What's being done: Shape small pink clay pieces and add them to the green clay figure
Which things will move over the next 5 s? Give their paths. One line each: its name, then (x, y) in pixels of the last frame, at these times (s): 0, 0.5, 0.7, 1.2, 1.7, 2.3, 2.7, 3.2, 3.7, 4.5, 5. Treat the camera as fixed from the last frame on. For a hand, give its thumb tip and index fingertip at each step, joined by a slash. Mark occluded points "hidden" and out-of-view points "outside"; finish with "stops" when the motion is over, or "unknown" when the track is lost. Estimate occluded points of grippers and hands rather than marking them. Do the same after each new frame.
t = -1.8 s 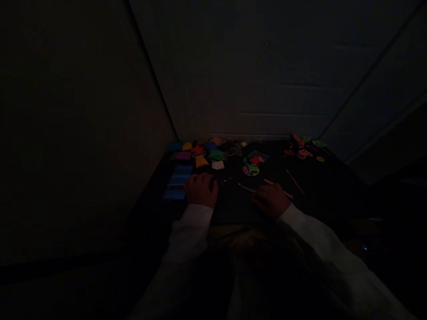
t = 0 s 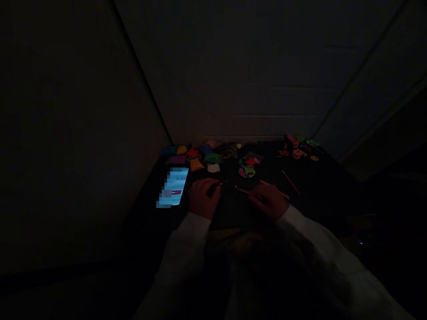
small dark green clay piece: hidden (248, 202) (249, 207) (255, 215) (256, 220) (256, 216) (256, 217) (253, 215) (252, 216) (254, 214) (250, 212)
left hand: (219, 186)/(218, 181) (242, 207)/(240, 199) (245, 211)/(243, 202) (244, 217)/(249, 215) (245, 244)/(256, 239) (243, 224)/(250, 218) (243, 224)/(250, 218) (243, 222)/(246, 217) (241, 222)/(243, 217) (243, 222)/(247, 216) (240, 216)/(242, 214)
right hand: (251, 198)/(250, 197) (255, 204)/(252, 205) (256, 208)/(253, 210) (262, 212)/(256, 212) (260, 223)/(259, 225) (260, 221)/(257, 222) (259, 219)/(257, 220) (261, 225)/(258, 218) (260, 226)/(256, 216) (260, 224)/(257, 217) (261, 223)/(253, 212)

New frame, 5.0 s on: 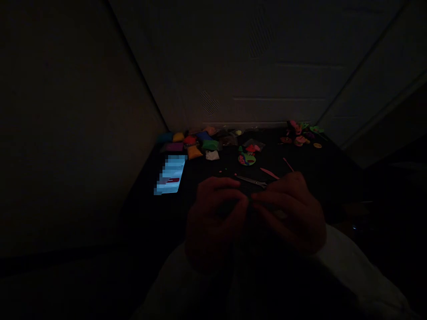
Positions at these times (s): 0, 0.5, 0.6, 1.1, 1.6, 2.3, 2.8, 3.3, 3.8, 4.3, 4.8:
small dark green clay piece: (250, 199) (253, 198) (252, 197) (251, 193) (251, 178) (252, 177) (261, 181) stops
tiny pink clay piece: (236, 174) (236, 174) (236, 174) (236, 174) (236, 174) (239, 172) (264, 178) stops
left hand: (240, 203)/(243, 201) (244, 203)/(247, 197) (245, 202)/(247, 196) (245, 199)/(247, 193) (236, 175)/(236, 171) (238, 174)/(236, 173) (255, 187)/(256, 179) (255, 188)/(257, 180) (257, 188)/(259, 181) (259, 189)/(260, 181) (256, 188)/(255, 173)
right hand: (262, 210)/(254, 199) (261, 205)/(258, 198) (261, 204)/(257, 198) (259, 200)/(256, 195) (253, 179)/(252, 179) (253, 178)/(253, 178) (267, 183)/(264, 183) (263, 184)/(262, 184) (266, 183)/(261, 182) (263, 185)/(261, 184) (263, 185)/(262, 184)

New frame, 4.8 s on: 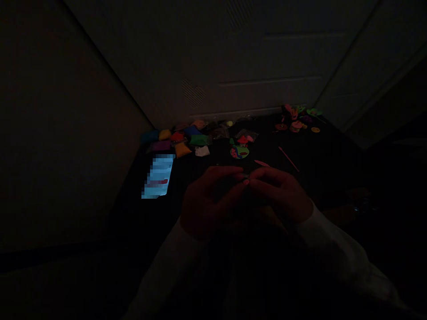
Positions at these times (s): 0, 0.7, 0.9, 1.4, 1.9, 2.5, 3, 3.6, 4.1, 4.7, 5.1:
small dark green clay piece: (248, 178) (250, 191) (248, 191) (249, 194) (248, 196) (248, 194) (245, 176) (241, 163) (239, 154) hidden hidden
tiny pink clay piece: (246, 181) (246, 194) (242, 193) hidden hidden hidden (242, 178) (236, 160) (236, 150) hidden hidden
left hand: (242, 189)/(241, 171) (241, 200)/(238, 175) (243, 197)/(237, 173) (245, 200)/(242, 177) (245, 202)/(243, 181) (244, 199)/(244, 182) (243, 187)/(241, 173) (237, 170)/(238, 165) (236, 161)/(236, 155) stops
right hand: (250, 184)/(250, 183) (258, 200)/(255, 194) (256, 201)/(251, 193) (256, 203)/(253, 196) (256, 206)/(249, 195) (254, 203)/(247, 194) (248, 179)/(246, 178) (247, 164)/(244, 162) (245, 155)/(242, 154) (241, 154)/(240, 154) (240, 155)/(239, 155)

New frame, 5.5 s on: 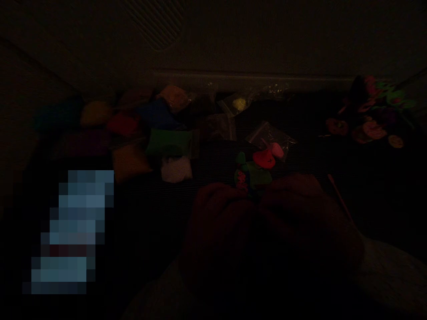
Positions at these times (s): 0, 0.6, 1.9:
left hand: (248, 215)/(253, 207) (249, 216)/(257, 209) (236, 205)/(241, 188)
right hand: (264, 211)/(260, 208) (266, 214)/(261, 207) (258, 201)/(256, 195)

